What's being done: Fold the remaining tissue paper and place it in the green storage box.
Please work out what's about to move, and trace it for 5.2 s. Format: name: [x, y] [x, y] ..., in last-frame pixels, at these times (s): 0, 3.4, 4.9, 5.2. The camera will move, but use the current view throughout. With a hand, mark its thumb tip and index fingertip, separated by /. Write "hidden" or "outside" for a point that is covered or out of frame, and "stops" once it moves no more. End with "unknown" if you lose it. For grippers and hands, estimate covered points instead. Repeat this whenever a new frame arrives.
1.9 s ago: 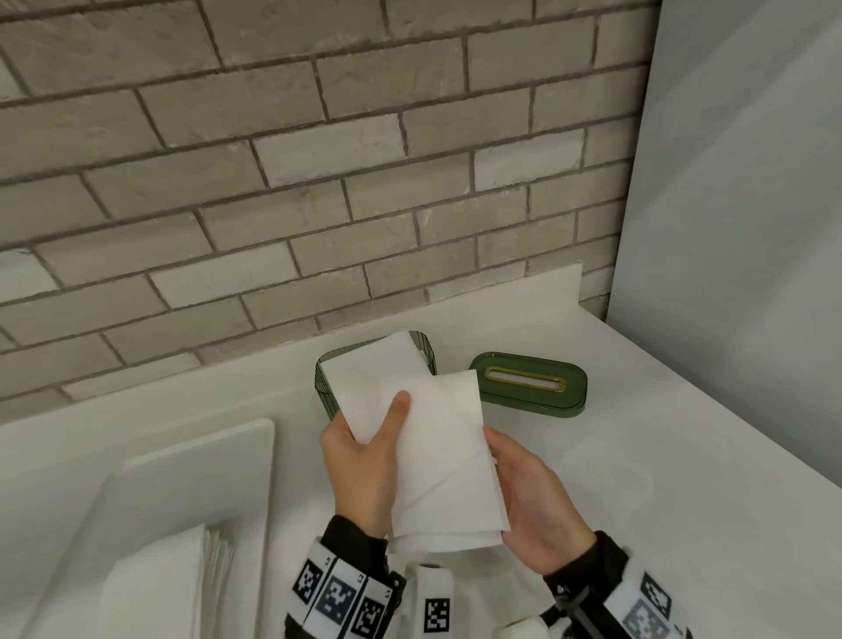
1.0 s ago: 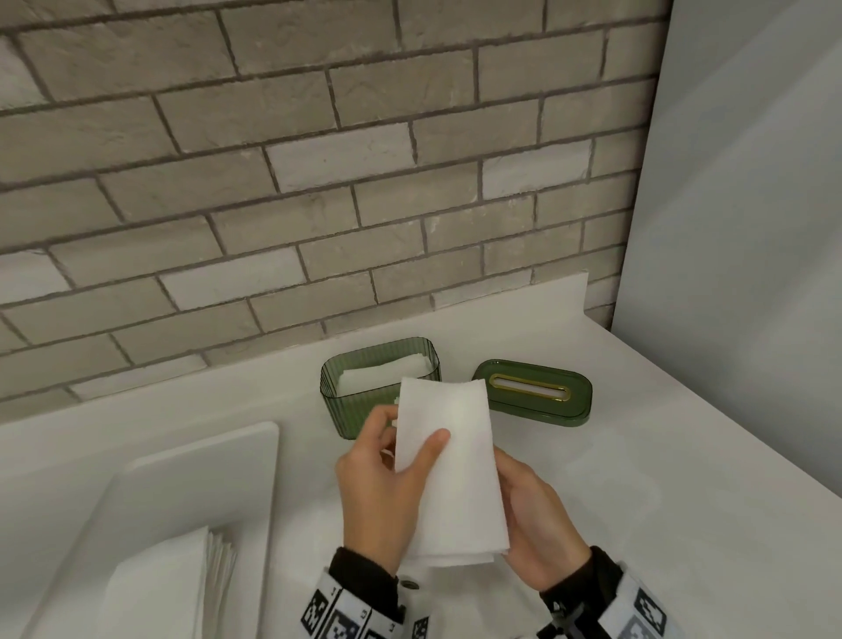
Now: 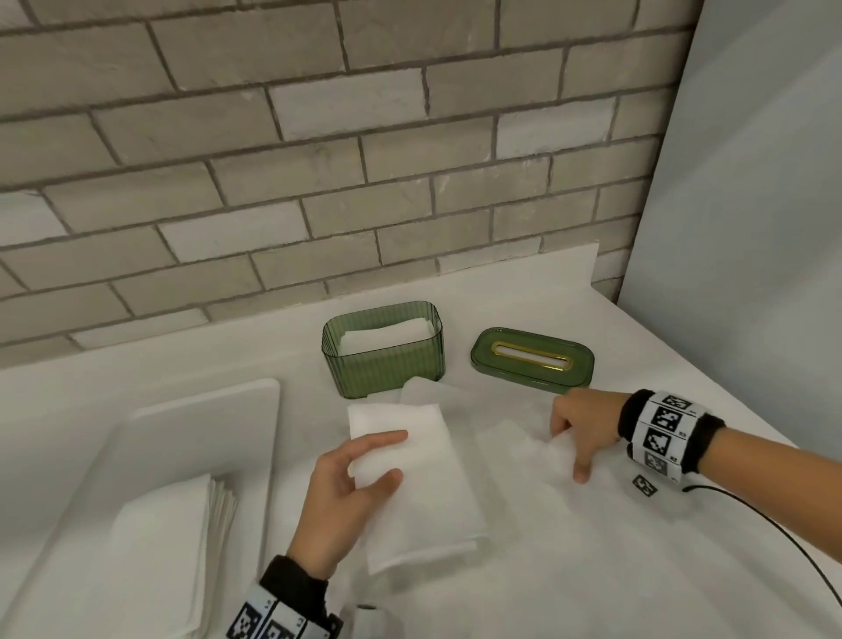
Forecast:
stack of folded white tissues: [414, 484] [400, 442] [361, 273] [371, 309]
left hand: [401, 474]/[409, 439] [446, 430]/[446, 419] [342, 302]/[346, 288] [350, 346]/[352, 334]
right hand: [580, 483]/[577, 454] [446, 432]/[454, 436] [409, 277]/[402, 265] [415, 334]/[404, 315]

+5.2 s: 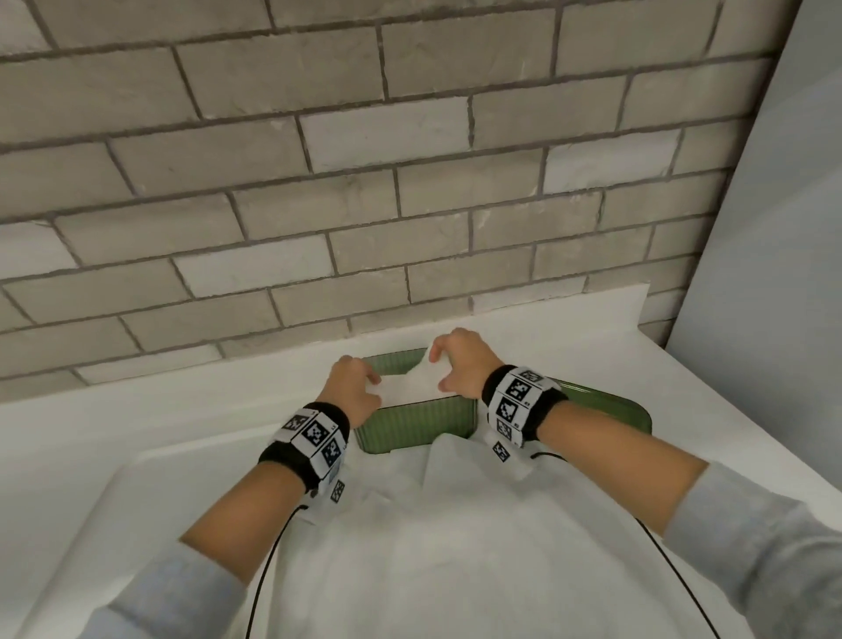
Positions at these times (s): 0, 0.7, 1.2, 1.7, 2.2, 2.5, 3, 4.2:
stack of folded white tissues: [410, 385] [400, 398] stops
stack of folded white tissues: hidden [461, 476] [476, 467] [470, 483] [467, 422] [475, 464] [430, 567] [448, 607]
left hand: [374, 396]/[376, 381] [423, 427]/[426, 413] [470, 496]/[471, 471] [465, 488]/[471, 471] [469, 451]/[447, 417] [464, 449]/[454, 424] [374, 535]/[372, 522] [430, 615]/[404, 556]
right hand: [447, 385]/[435, 362] [474, 376]/[481, 387] [500, 494]/[513, 446] [478, 477]/[488, 449] [486, 382]/[486, 339] [487, 402]/[489, 375] [469, 490]/[448, 504] [491, 548]/[454, 539]

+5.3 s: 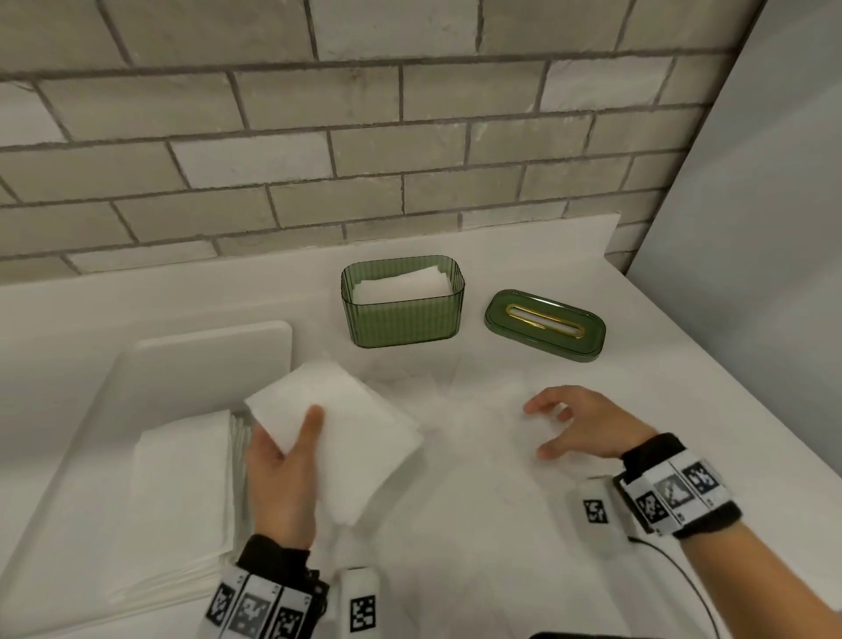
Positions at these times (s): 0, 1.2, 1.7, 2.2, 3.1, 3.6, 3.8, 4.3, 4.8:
stack of folded white tissues: [339, 435] [395, 431] [428, 425] [455, 404] [446, 382] [467, 405] [459, 433] [443, 333] [402, 285]
white tissue sheet: [507, 428] [542, 378] [570, 281] [531, 362] hidden hidden hidden hidden hidden
left hand: [314, 408]/[301, 388] [396, 428]/[372, 382] [402, 388]/[422, 376] [390, 350]/[458, 348] [439, 382]/[416, 341] [435, 444]/[416, 413] [440, 462]/[439, 432] [419, 338]/[410, 328] [370, 289]/[365, 256]
right hand: [536, 457]/[524, 413] [561, 357]/[570, 343] [581, 286]/[560, 281] [536, 361]/[514, 335] [457, 369]/[461, 362] [486, 417]/[492, 391] [498, 448]/[485, 422] [468, 342]/[469, 321] [432, 287]/[427, 257]

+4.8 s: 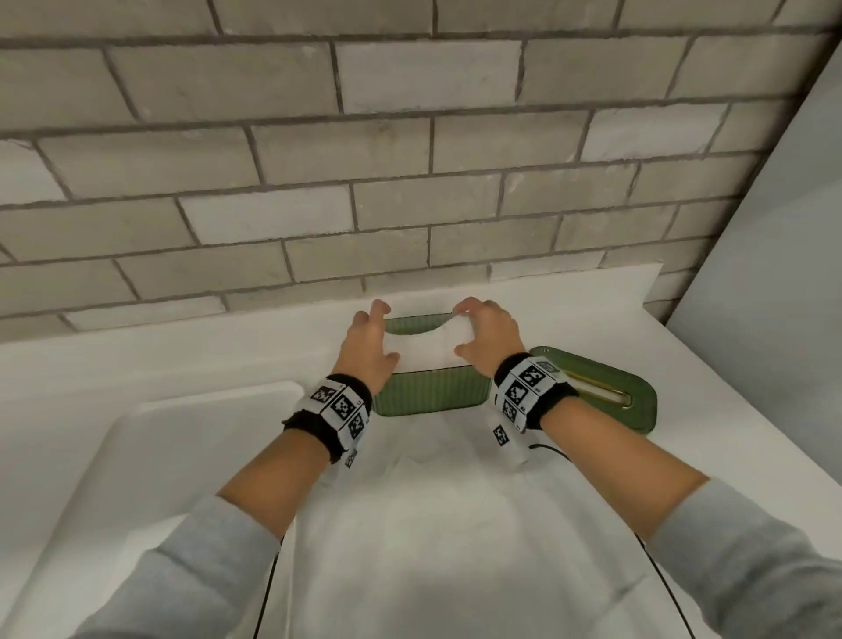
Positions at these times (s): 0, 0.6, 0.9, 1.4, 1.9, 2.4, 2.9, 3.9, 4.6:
stack of folded white tissues: hidden hidden [415, 492] [400, 511] [394, 503] [349, 488] [384, 527] [381, 585] [353, 576]
white tissue sheet: hidden hidden hidden [448, 489] [508, 414] [516, 498] [591, 508] [421, 565] [486, 577]
left hand: [393, 354]/[387, 316] [422, 339]/[405, 370] [411, 463]/[385, 425] [411, 509]/[396, 487] [365, 465]/[355, 463] [329, 458]/[326, 452] [333, 494]/[339, 472] [354, 558]/[363, 496] [336, 531]/[339, 503]
right hand: [461, 350]/[455, 316] [446, 328]/[470, 362] [461, 454]/[461, 432] [438, 479]/[446, 466] [532, 429]/[529, 426] [566, 483]/[536, 460] [679, 514]/[628, 448] [476, 562]/[458, 522] [524, 553]/[539, 531]

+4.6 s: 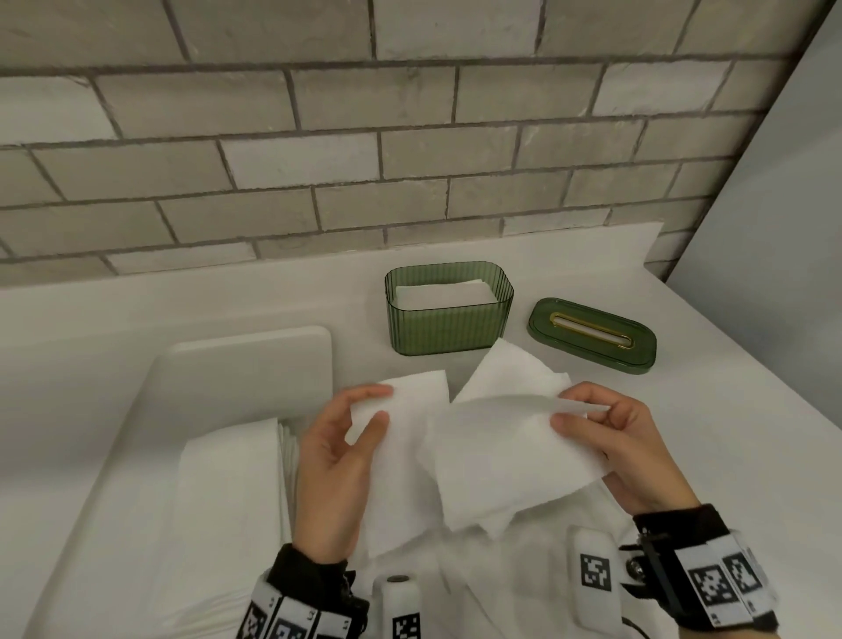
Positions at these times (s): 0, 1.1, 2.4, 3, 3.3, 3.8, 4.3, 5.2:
stack of folded white tissues: [399, 455] [475, 463] [457, 400] [336, 352] [285, 384] [268, 406] [238, 401] [271, 405]
white tissue sheet: hidden hidden hidden [451, 490] [451, 490] [435, 451] [384, 408] hidden
left hand: [383, 419]/[387, 392] [440, 417]/[436, 376] [429, 424]/[418, 399] [324, 369]/[310, 350] [276, 411]/[269, 394] [260, 437]/[247, 416] [240, 431]/[224, 411] [264, 433]/[224, 400]
right hand: [546, 433]/[559, 415] [524, 430]/[523, 418] [493, 414]/[501, 397] [466, 443]/[451, 417] [434, 459]/[421, 406] [440, 419]/[438, 408] [419, 366]/[408, 336] [423, 431]/[437, 415]

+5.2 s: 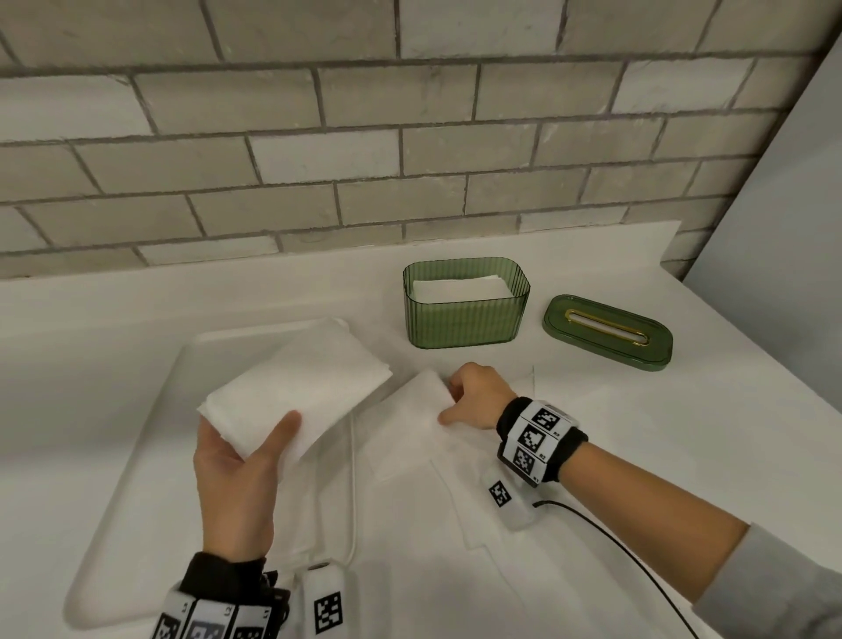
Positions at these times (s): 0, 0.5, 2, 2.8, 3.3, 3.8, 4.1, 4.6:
stack of folded white tissues: [297, 389] [313, 380] [354, 472] [359, 482] [453, 440] [474, 441] [475, 433] [490, 434]
white tissue sheet: [405, 424] [373, 373] hidden hidden hidden hidden hidden hidden
white tissue sheet: hidden hidden [497, 493] [494, 414] [463, 336] [467, 334] [468, 325] [481, 321]
left hand: [292, 415]/[254, 382] [334, 422]/[343, 379] [337, 501]/[319, 466] [351, 466]/[358, 441] [368, 404]/[411, 381] [424, 421]/[429, 400] [444, 432]/[422, 395] [449, 426]/[371, 353]
right hand: [440, 421]/[454, 406] [408, 336]/[406, 329] [503, 488]/[492, 454] [480, 380]/[468, 359] [489, 323]/[470, 289] [502, 316]/[494, 327] [501, 322]/[492, 334] [502, 288]/[495, 299]

